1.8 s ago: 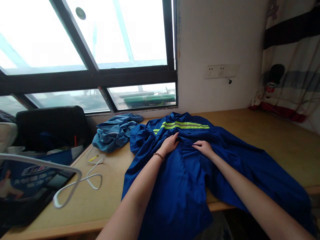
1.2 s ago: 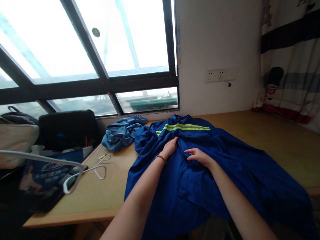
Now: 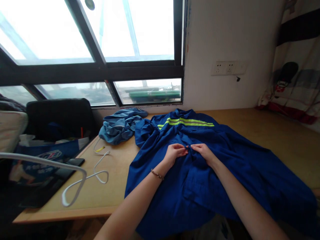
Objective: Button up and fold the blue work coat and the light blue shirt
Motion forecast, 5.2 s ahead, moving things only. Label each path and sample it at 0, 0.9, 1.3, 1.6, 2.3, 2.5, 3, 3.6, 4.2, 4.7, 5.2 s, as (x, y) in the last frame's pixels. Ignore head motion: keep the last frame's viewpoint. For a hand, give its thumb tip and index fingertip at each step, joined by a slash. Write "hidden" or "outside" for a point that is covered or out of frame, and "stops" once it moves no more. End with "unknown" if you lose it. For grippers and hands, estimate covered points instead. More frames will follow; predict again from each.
blue work coat: (201, 165) (201, 166) (201, 165) (201, 166) (201, 166) (200, 166) (201, 163) (201, 150) (202, 154) stops
left hand: (187, 150)/(184, 148) (186, 147)/(185, 149) (184, 147)/(181, 148) (183, 147)/(179, 146) (184, 149)/(179, 145) (185, 150)/(182, 146) (188, 153)/(187, 151) (183, 140)/(183, 140) (189, 166)/(188, 164) (192, 169)/(188, 168) (191, 166)/(188, 163)
right hand: (191, 147)/(187, 147) (188, 151)/(186, 149) (186, 153)/(186, 147) (186, 153)/(185, 147) (185, 153)/(185, 145) (184, 159)/(187, 147) (228, 177)/(227, 163) (214, 157)/(212, 148) (198, 166)/(199, 163) (201, 175)/(200, 170) (196, 168)/(192, 167)

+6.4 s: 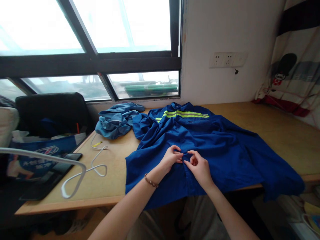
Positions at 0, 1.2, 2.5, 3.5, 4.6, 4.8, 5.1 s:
left hand: (186, 155)/(180, 150) (188, 159)/(184, 147) (196, 188)/(196, 186) (196, 196)/(194, 193) (192, 169)/(191, 170) (189, 163)/(189, 163) (188, 164)/(189, 163)
right hand: (186, 161)/(187, 154) (194, 196)/(190, 190) (228, 167)/(222, 163) (202, 173)/(198, 173) (203, 170)/(196, 170) (197, 168)/(192, 163) (191, 164)/(191, 165)

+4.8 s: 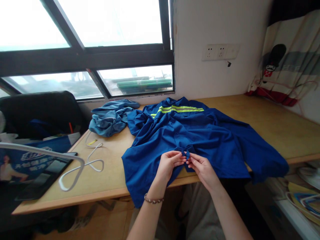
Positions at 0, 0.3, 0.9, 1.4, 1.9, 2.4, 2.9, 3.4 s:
blue work coat: (189, 143) (189, 142) (189, 141) (189, 142) (189, 144) (191, 145) (191, 153) (192, 164)
left hand: (183, 154)/(183, 154) (182, 155)/(183, 154) (180, 153)/(178, 156) (179, 156)/(172, 154) (179, 158)/(174, 156) (145, 195)/(150, 176) unknown
right hand: (190, 157)/(185, 154) (185, 154)/(185, 156) (181, 158)/(183, 156) (179, 160)/(178, 151) (178, 165)/(176, 152) (231, 176)/(232, 161) unknown

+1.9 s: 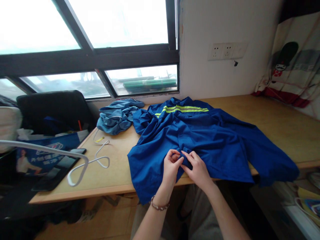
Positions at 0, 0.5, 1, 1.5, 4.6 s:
blue work coat: (194, 143) (195, 144) (196, 153) (196, 164) (198, 150)
left hand: (184, 158)/(178, 155) (150, 192)/(155, 174) unknown
right hand: (183, 164)/(181, 151) (237, 177)/(237, 162) unknown

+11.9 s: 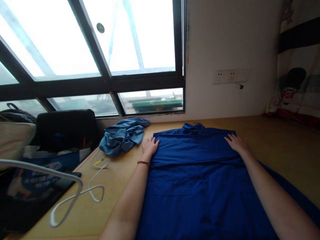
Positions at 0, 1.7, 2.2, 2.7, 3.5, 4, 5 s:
blue work coat: (200, 181) (200, 184) (201, 178) (196, 156) (200, 192) (198, 164) (199, 166)
right hand: (225, 138)/(228, 134) (227, 138)/(233, 137) (229, 136)/(231, 138) (228, 100)/(230, 97) (259, 181)/(258, 157) (239, 154)/(243, 136) (263, 181)/(257, 172)

